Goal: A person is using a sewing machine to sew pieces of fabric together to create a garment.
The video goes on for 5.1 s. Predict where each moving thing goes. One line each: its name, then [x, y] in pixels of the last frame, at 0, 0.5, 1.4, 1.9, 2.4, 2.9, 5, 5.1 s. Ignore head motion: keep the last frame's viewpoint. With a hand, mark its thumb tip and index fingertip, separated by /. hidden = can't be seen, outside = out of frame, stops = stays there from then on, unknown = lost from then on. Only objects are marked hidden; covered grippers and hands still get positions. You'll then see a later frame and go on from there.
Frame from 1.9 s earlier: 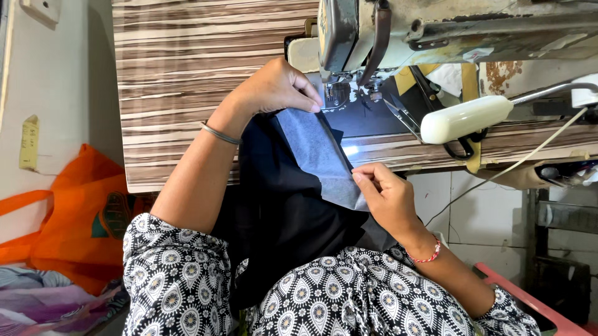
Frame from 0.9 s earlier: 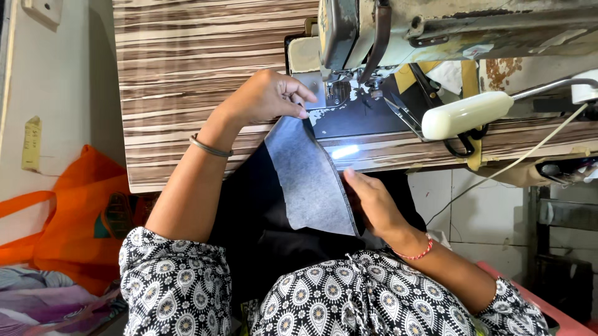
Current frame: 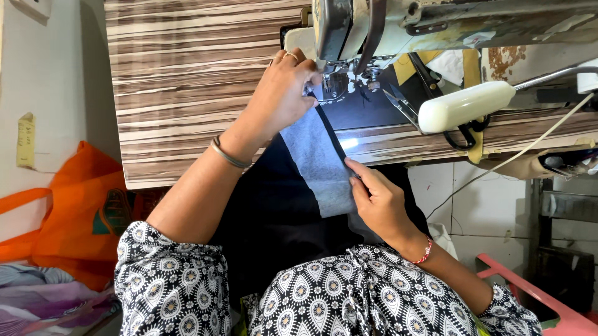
left hand: [314, 104]/[316, 84] [329, 152]/[325, 112] [324, 150]/[332, 112] [326, 138]/[331, 98] [325, 135]/[329, 102] [343, 72]/[334, 70] [330, 135]/[328, 102] [330, 136]/[327, 103]
right hand: [355, 177]/[349, 161] [345, 184]/[337, 171] [331, 78]/[338, 78] [348, 81]/[335, 78] [352, 80]/[334, 80] [352, 78]/[341, 82] unknown

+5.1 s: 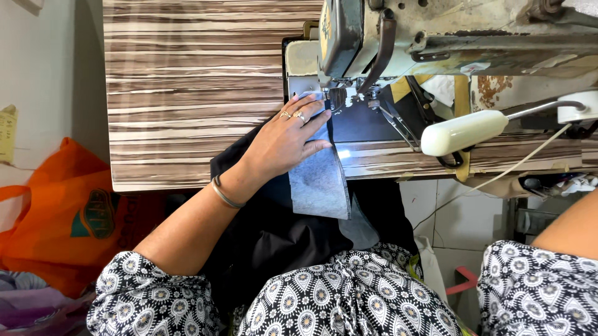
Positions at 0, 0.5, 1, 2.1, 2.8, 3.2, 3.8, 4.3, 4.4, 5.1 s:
left hand: [331, 145]/[330, 112] [333, 144]/[332, 112] [333, 144]/[335, 113] [336, 144]/[337, 112] [334, 140]/[335, 111] [333, 142]/[334, 113] [329, 173]/[337, 142] [331, 179]/[337, 147] [331, 183]/[340, 150] [329, 187]/[338, 148]

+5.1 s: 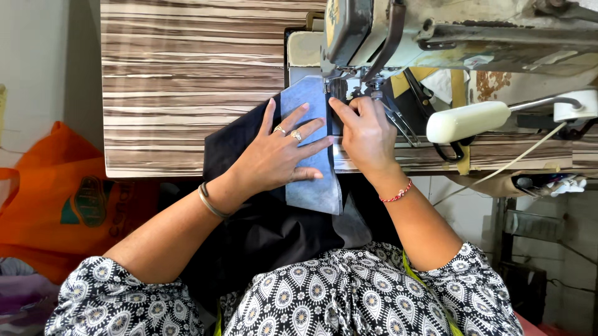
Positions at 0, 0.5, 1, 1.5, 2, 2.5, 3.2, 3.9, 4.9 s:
black garment fabric with pale interfacing: [290, 196] [286, 181] [287, 169] [289, 178] [277, 171] [254, 149] [253, 151] [248, 139] [267, 170]
left hand: [322, 180]/[332, 142] [322, 153]/[329, 119] [319, 127]/[329, 101] [264, 162]/[239, 144] [221, 103]/[223, 79] [326, 171]/[332, 142] [327, 196]/[337, 162] [320, 197]/[332, 160] [320, 145]/[331, 112]
right hand: [344, 110]/[334, 103] [346, 110]/[332, 100] [347, 122]/[339, 108] [324, 206]/[329, 212] [334, 214]/[342, 183] [339, 218]/[341, 189] [335, 218]/[333, 193] [345, 117]/[336, 108] [352, 118]/[338, 102]

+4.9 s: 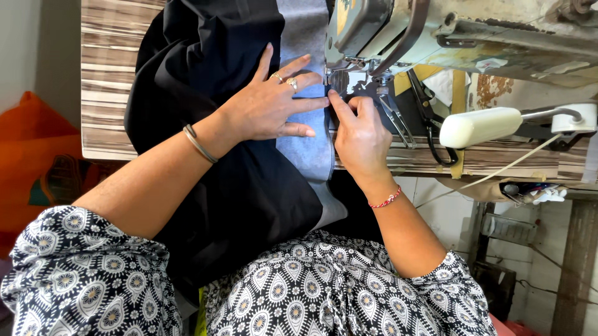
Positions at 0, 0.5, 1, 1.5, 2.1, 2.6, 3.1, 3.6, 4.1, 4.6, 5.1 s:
black garment fabric with pale interfacing: [257, 159] [255, 170] [238, 130] [240, 128] [238, 121] [231, 112] [232, 98] [231, 85] [244, 117] [240, 124] [239, 120]
left hand: [313, 137]/[326, 103] [310, 138]/[324, 101] [310, 170]/[324, 145] [312, 169]/[330, 151] [311, 171]/[329, 153] [310, 171]/[324, 144] [312, 146]/[326, 121] [316, 124]/[330, 101] [294, 202]/[282, 198] [319, 163]/[323, 144] [319, 174]/[331, 150]
right hand: [347, 111]/[334, 93] [319, 166]/[335, 140] [325, 194]/[326, 171] [326, 195]/[326, 176] [328, 173]/[328, 169] [345, 114]/[330, 103] [347, 115]/[333, 100] [351, 117]/[344, 107] [328, 190]/[335, 176] [332, 195]/[330, 175] [328, 192]/[325, 173]

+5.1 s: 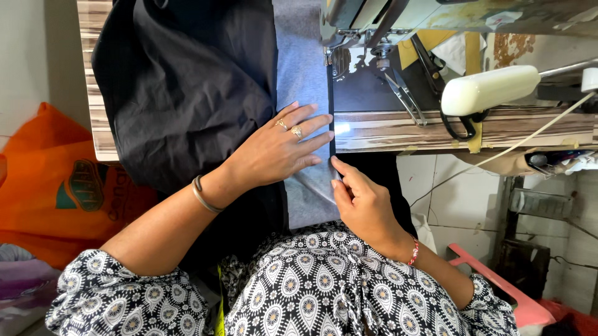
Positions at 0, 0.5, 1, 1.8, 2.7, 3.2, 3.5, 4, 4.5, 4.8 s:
black garment fabric with pale interfacing: [238, 112] [237, 109] [236, 96] [254, 140] [242, 112] [238, 114] [235, 110] [230, 94] [234, 72] [237, 91]
left hand: [325, 159]/[335, 134] [320, 163]/[330, 138] [317, 142]/[328, 118] [308, 106]/[322, 88] [321, 147]/[330, 123] [320, 155]/[331, 135] [319, 150]/[330, 128] [321, 129]/[331, 106] [315, 108]/[331, 86] [317, 116]/[328, 101]
right hand: [334, 178]/[330, 159] [347, 84]/[334, 76] [348, 84]/[332, 73] [351, 86]/[334, 73] [338, 166]/[334, 150] [339, 144]/[338, 139] [348, 92]/[335, 84] [349, 91]/[334, 79] [347, 115]/[345, 103] [340, 156]/[343, 143]

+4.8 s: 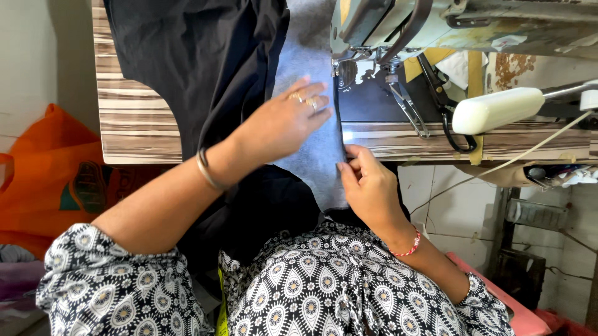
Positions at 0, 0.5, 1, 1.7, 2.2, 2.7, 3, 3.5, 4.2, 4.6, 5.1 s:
black garment fabric with pale interfacing: [243, 98] [252, 116] [251, 116] [245, 110] [245, 92] [246, 79] [264, 90] [266, 91] [261, 84] [259, 72] [259, 66]
left hand: [321, 125]/[331, 111] [327, 153]/[334, 124] [329, 161]/[339, 132] [327, 161]/[337, 125] [325, 134]/[338, 106] [322, 119]/[337, 92] [321, 138]/[336, 127] [334, 161]/[343, 133] [330, 150]/[338, 125] [323, 134]/[336, 112] [322, 122]/[337, 101]
right hand: [342, 165]/[345, 152] [343, 174]/[342, 159] [342, 175]/[337, 163] [353, 99]/[340, 90] [355, 98]/[341, 87] [341, 152]/[348, 142] [342, 160]/[345, 150] [342, 159]/[341, 152] [353, 95]/[340, 83] [354, 96]/[340, 82] [387, 120]/[377, 113]

